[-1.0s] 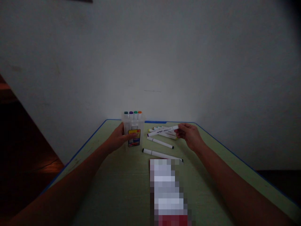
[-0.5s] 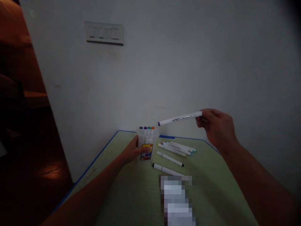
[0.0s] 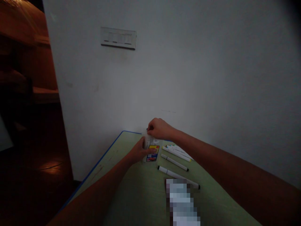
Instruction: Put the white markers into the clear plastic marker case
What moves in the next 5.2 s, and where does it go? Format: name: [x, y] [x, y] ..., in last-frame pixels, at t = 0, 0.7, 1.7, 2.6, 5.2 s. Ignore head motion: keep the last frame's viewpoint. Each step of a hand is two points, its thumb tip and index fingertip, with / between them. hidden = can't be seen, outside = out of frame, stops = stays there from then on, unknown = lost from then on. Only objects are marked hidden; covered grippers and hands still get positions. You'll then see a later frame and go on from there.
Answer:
clear plastic marker case: [151, 148] [153, 147] [158, 141] [158, 141] [155, 148]
white marker with black cap: [178, 177] [178, 177] [178, 177] [176, 171] [139, 141]
slim white marker with black tip: [174, 162] [174, 162] [174, 162] [174, 162] [166, 158]
left hand: [156, 151]/[152, 142] [157, 152]/[153, 141] [146, 149]/[145, 140] [161, 171]/[162, 171] [154, 144]/[148, 130]
right hand: [150, 133]/[148, 133] [166, 126]/[165, 125] [178, 159]/[176, 155] [169, 153]/[170, 147] [167, 162]/[161, 156]

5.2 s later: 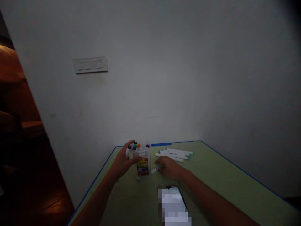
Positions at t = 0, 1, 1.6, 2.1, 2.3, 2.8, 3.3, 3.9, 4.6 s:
white marker with black cap: [125, 158] [115, 155] [126, 134] [133, 142] [137, 144] [140, 145] hidden hidden hidden
slim white marker with black tip: [158, 168] [173, 165] stops
left hand: [141, 157]/[135, 143] [124, 146]/[122, 138] [120, 125]/[122, 130] [138, 140]/[135, 138] [140, 143]/[135, 135] [142, 144]/[142, 139] [142, 144]/[143, 143] stops
right hand: [161, 171]/[155, 165] [144, 177]/[144, 154] [145, 175]/[146, 158] [147, 176]/[145, 160] stops

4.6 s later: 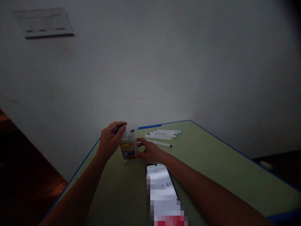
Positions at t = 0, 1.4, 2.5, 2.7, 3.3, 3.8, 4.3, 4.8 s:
left hand: [126, 127]/[127, 125] [127, 129]/[127, 129] [126, 128]/[130, 127] [127, 129]/[130, 126] [129, 129]/[131, 126] [128, 130]/[128, 124] [124, 127]/[128, 125] [130, 133]/[135, 130]

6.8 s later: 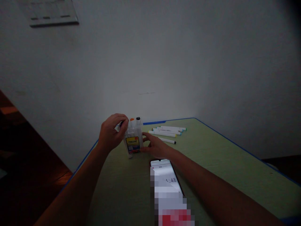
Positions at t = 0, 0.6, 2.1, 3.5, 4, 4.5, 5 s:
clear plastic marker case: [134, 138] [134, 138] [133, 138] [133, 138] [133, 138] [134, 143] [132, 146]
left hand: [127, 122]/[129, 123] [128, 122]/[130, 123] [128, 122]/[132, 120] [123, 119]/[126, 122] [125, 119]/[128, 121] [123, 117]/[128, 117] [118, 119]/[126, 118]
right hand: [139, 150]/[139, 134] [139, 150]/[139, 135] [139, 150]/[139, 134] [139, 151]/[139, 135] [139, 150]/[138, 135] [136, 151]/[133, 142] [137, 154]/[132, 142]

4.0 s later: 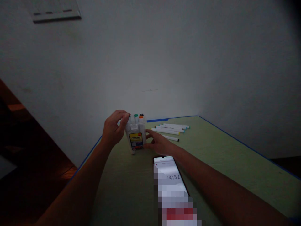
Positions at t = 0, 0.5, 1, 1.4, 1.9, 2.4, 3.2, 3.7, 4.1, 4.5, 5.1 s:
clear plastic marker case: [136, 134] [137, 138] [136, 141] stops
left hand: [128, 115]/[131, 117] [127, 112]/[131, 113] [122, 114]/[130, 113] [122, 114]/[129, 113] [122, 115]/[129, 114] stops
right hand: [142, 146]/[141, 131] [140, 147]/[136, 138] stops

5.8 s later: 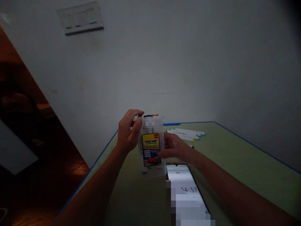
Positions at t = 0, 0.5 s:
clear plastic marker case: [151, 146] [156, 139]
left hand: [141, 119]/[146, 117] [152, 130]/[153, 122]
right hand: [156, 157]/[150, 143] [158, 151]/[155, 137]

